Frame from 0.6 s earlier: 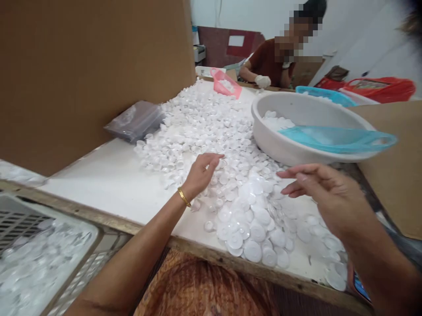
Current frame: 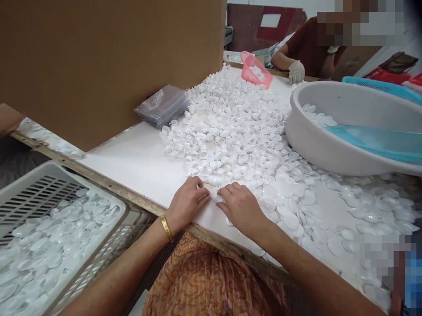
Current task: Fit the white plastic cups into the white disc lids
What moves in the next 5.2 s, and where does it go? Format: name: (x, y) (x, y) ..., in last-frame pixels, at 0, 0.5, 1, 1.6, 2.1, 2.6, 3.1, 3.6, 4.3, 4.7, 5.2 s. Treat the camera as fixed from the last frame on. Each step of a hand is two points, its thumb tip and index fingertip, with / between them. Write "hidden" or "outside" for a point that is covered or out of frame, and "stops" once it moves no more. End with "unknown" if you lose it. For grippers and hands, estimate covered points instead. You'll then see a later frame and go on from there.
small white plastic cup: hidden (211, 193) (195, 202) (200, 206) stops
left hand: (208, 196)/(208, 198) (202, 192)/(205, 189) (195, 194)/(200, 194) (214, 194)/(216, 186) (211, 191)/(211, 185) (221, 221)/(220, 218) (190, 181)/(189, 186) (193, 172)/(192, 170) (185, 177)/(189, 176) (183, 177)/(185, 174) (191, 169)/(189, 170)
right hand: (219, 203)/(218, 197) (222, 206)/(222, 208) (223, 209)/(220, 215) (234, 197)/(230, 199) (235, 205)/(230, 200) (230, 203)/(229, 199) (232, 200)/(234, 197) (236, 197)/(235, 196) (236, 198)/(234, 198) (236, 198)/(233, 197) (252, 185)/(249, 183)

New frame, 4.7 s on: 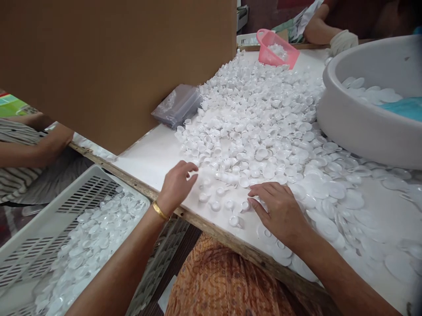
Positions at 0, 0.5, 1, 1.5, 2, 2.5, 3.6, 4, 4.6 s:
left hand: (197, 176)/(198, 173) (205, 168)/(203, 168) (206, 169)/(206, 165) (204, 177)/(207, 179) (196, 173)/(197, 176) (194, 173)/(199, 170) (194, 190)/(198, 178) (185, 170)/(192, 167) (196, 159)/(195, 146)
right hand: (253, 198)/(250, 197) (272, 184)/(268, 182) (272, 214)/(274, 206) (248, 199)/(250, 204) (215, 187)/(211, 183) (199, 184)/(198, 170) (199, 188)/(194, 174) (196, 191)/(190, 178) (209, 183)/(200, 174)

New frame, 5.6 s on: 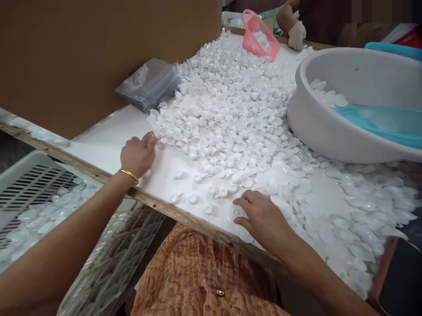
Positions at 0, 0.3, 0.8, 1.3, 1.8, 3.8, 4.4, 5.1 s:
white disc lid with cup: hidden hidden (180, 175) (179, 168) (180, 171) hidden (136, 173) (136, 173)
white disc lid with cup: hidden hidden hidden hidden hidden hidden (184, 189) (198, 185)
left hand: (155, 139)/(151, 132) (147, 146)/(150, 143) (163, 157)/(169, 157) (172, 166)/(175, 161) (174, 168)/(177, 166) unknown
right hand: (242, 217)/(238, 207) (230, 207)/(233, 211) (183, 176)/(182, 180) (182, 171)/(179, 173) (182, 176)/(179, 175) (209, 188)/(200, 177) (184, 197)/(188, 193) (200, 190)/(196, 196)

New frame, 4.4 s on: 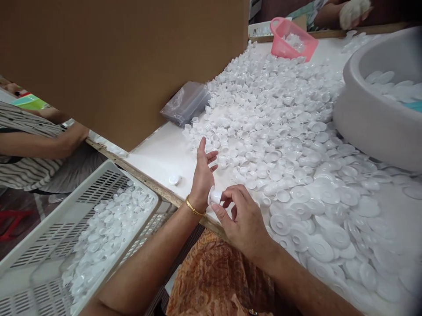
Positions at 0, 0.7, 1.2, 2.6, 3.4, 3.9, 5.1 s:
white disc lid with cup: (215, 196) (228, 194) (229, 184) (183, 173) stops
white disc lid with cup: hidden hidden hidden (223, 186) (219, 187) (218, 190) (195, 173)
left hand: (198, 148)/(204, 139) (218, 151)/(221, 138) (233, 187)/(234, 170) (219, 186)/(220, 188) (218, 189)/(214, 192) (219, 185)/(212, 188) (258, 228)/(258, 229)
right hand: (217, 204)/(221, 200) (232, 199)/(228, 204) (233, 187)/(228, 189) (225, 186)/(221, 183) (224, 188)/(219, 182) (223, 201)/(217, 195) (273, 239)/(269, 228)

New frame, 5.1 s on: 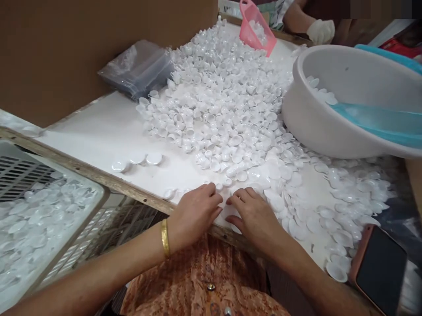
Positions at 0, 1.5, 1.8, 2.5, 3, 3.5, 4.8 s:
left hand: (220, 209)/(220, 209) (185, 175)/(181, 180) (185, 177)/(182, 180) (182, 162)/(188, 158) (189, 154)/(197, 136) (192, 157)/(202, 137) (180, 174)/(187, 159)
right hand: (232, 216)/(229, 208) (190, 176)/(188, 172) (189, 176)/(187, 173) (190, 178)/(185, 175) (191, 181)/(187, 178) (191, 181)/(189, 177) (191, 174)/(182, 155)

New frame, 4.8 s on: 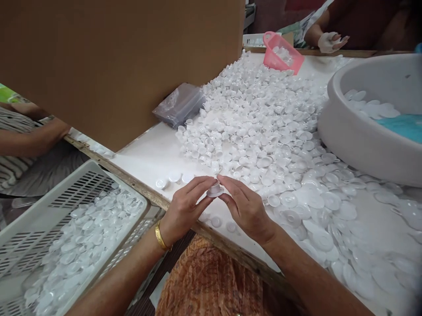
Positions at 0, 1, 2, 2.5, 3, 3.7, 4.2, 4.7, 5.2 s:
white disc lid with cup: (215, 190) (211, 193) hidden hidden (183, 180) stops
white disc lid: hidden hidden hidden hidden (270, 209) (224, 202) (225, 201) (223, 200) (225, 197)
left hand: (213, 195)/(221, 182) (212, 199)/(213, 193) (206, 206)/(214, 197) (198, 192)/(203, 182) (242, 207)/(241, 204) (222, 197)/(218, 202) (223, 196)/(220, 200) (223, 195)/(221, 197) (225, 205)/(227, 203)
right hand: (223, 195)/(218, 179) (215, 197)/(213, 191) (215, 206)/(209, 202) (271, 215)/(271, 209) (272, 211)/(276, 216) (227, 197)/(228, 197) stops

